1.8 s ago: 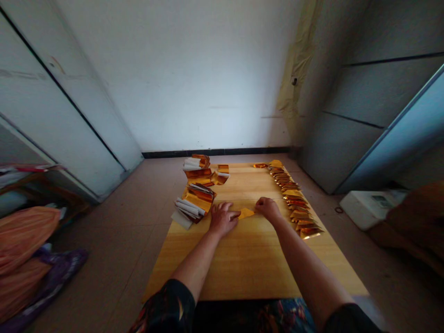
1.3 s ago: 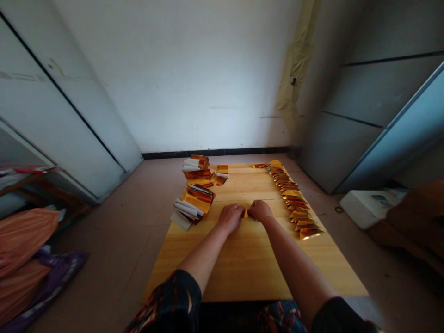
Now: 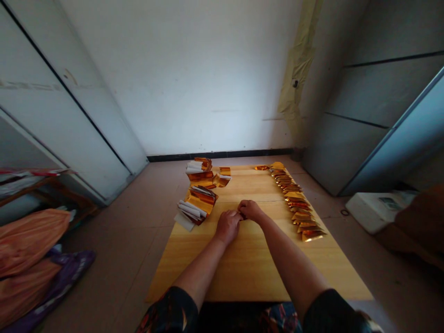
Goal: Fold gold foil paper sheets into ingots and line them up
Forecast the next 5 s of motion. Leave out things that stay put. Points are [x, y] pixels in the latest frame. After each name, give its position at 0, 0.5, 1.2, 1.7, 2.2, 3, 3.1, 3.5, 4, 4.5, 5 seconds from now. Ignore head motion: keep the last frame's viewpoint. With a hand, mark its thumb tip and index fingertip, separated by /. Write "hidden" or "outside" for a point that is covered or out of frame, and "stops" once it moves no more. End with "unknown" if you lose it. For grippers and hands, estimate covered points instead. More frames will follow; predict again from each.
left hand: [237, 220]/[242, 221] [234, 234]/[239, 231] [234, 231]/[240, 224] [239, 221]/[241, 216] [239, 220]/[240, 218] [239, 220]/[240, 218] [239, 220]/[240, 219] [239, 218]/[239, 218] [236, 217]/[238, 216] [235, 216]/[238, 216] [236, 218]/[237, 212]
right hand: [242, 211]/[238, 212] [239, 218]/[238, 214] [242, 214]/[240, 211] [244, 213]/[240, 213] [254, 221]/[250, 219] [251, 218]/[249, 216] [251, 218]/[248, 216] [251, 215]/[248, 214] stops

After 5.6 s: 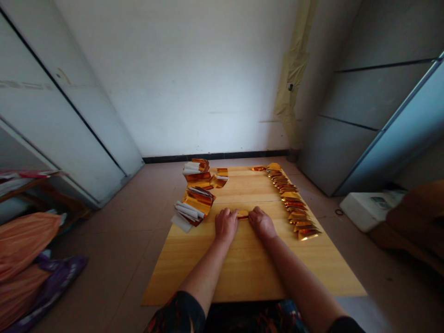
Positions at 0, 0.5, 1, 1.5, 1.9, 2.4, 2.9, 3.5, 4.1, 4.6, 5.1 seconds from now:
folded gold foil ingot: [243, 214] [241, 215] [236, 213] [237, 213] [236, 210] [237, 212] [237, 213] [242, 211] [255, 182] [259, 169] [258, 169]
left hand: [235, 217]/[238, 212] [236, 216]/[236, 212] [236, 216]/[229, 201] [236, 217]/[227, 199] [236, 213]/[226, 198] [230, 214]/[227, 200] [231, 215]/[226, 199] [233, 211]/[225, 199] [229, 220]/[228, 205] [231, 225]/[236, 217] [231, 226]/[236, 220]

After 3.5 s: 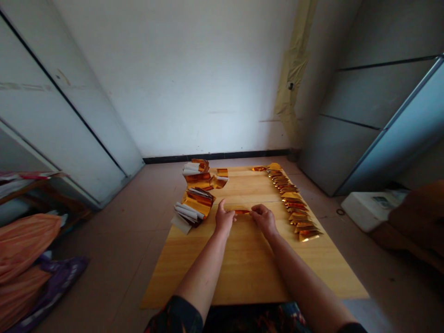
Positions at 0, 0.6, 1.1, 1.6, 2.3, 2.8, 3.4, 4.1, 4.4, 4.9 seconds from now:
folded gold foil ingot: [242, 212] [255, 182] [259, 170] stops
left hand: [233, 212]/[225, 199] [230, 221]/[228, 205] [231, 226]/[236, 217] [232, 227]/[236, 220] [232, 227]/[237, 222] [233, 226]/[237, 223] [232, 226]/[237, 224] [232, 225]/[238, 222] [232, 225]/[237, 220] unknown
right hand: [251, 211]/[251, 211] [264, 184]/[263, 185] [268, 172]/[267, 172] [267, 173]/[266, 172] [256, 178]/[255, 179] [256, 177]/[258, 178] [255, 177]/[258, 176] [246, 188]/[245, 187] [218, 206]/[213, 206] [205, 215]/[207, 217]

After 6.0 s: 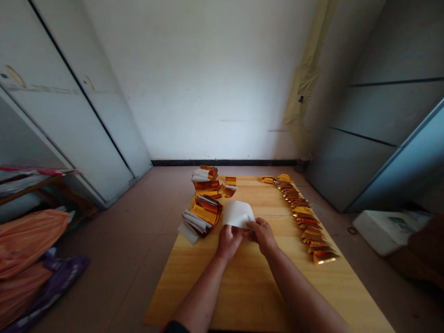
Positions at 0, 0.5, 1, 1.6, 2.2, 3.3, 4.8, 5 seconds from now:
gold foil sheet with white back: [238, 215] [240, 225] [246, 242] [249, 238] [250, 233] stops
left hand: [241, 231]/[239, 225] [236, 224]/[234, 216] unknown
right hand: [246, 221]/[251, 223] [255, 234]/[255, 235] [255, 238]/[252, 228] [257, 239]/[256, 236] [256, 226]/[254, 228] [258, 225]/[254, 223] [258, 225]/[259, 224] [255, 230]/[257, 225]

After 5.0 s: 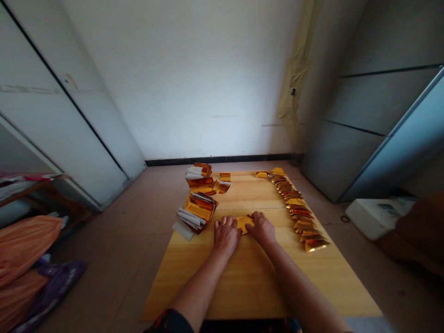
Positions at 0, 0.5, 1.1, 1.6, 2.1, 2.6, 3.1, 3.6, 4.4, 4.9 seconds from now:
right hand: [250, 223]/[252, 219] [248, 226]/[249, 215] [245, 216]/[244, 215] [246, 219]/[246, 217] [244, 217]/[244, 218] [245, 216]/[244, 218] [245, 217]/[244, 218] [244, 220]/[243, 217] [246, 218]/[243, 217] [240, 232]/[245, 213]

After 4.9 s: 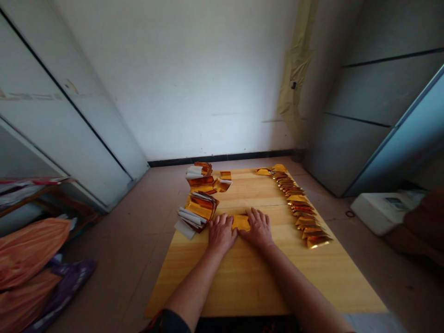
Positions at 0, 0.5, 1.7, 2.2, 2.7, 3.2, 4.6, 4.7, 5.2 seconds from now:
right hand: [241, 230]/[246, 211] [259, 228]/[255, 210] [251, 234]/[247, 231] [249, 234]/[249, 231] [248, 227]/[248, 226] [248, 229]/[247, 232] [252, 219]/[252, 219] [252, 219]/[252, 220] [248, 220]/[251, 220]

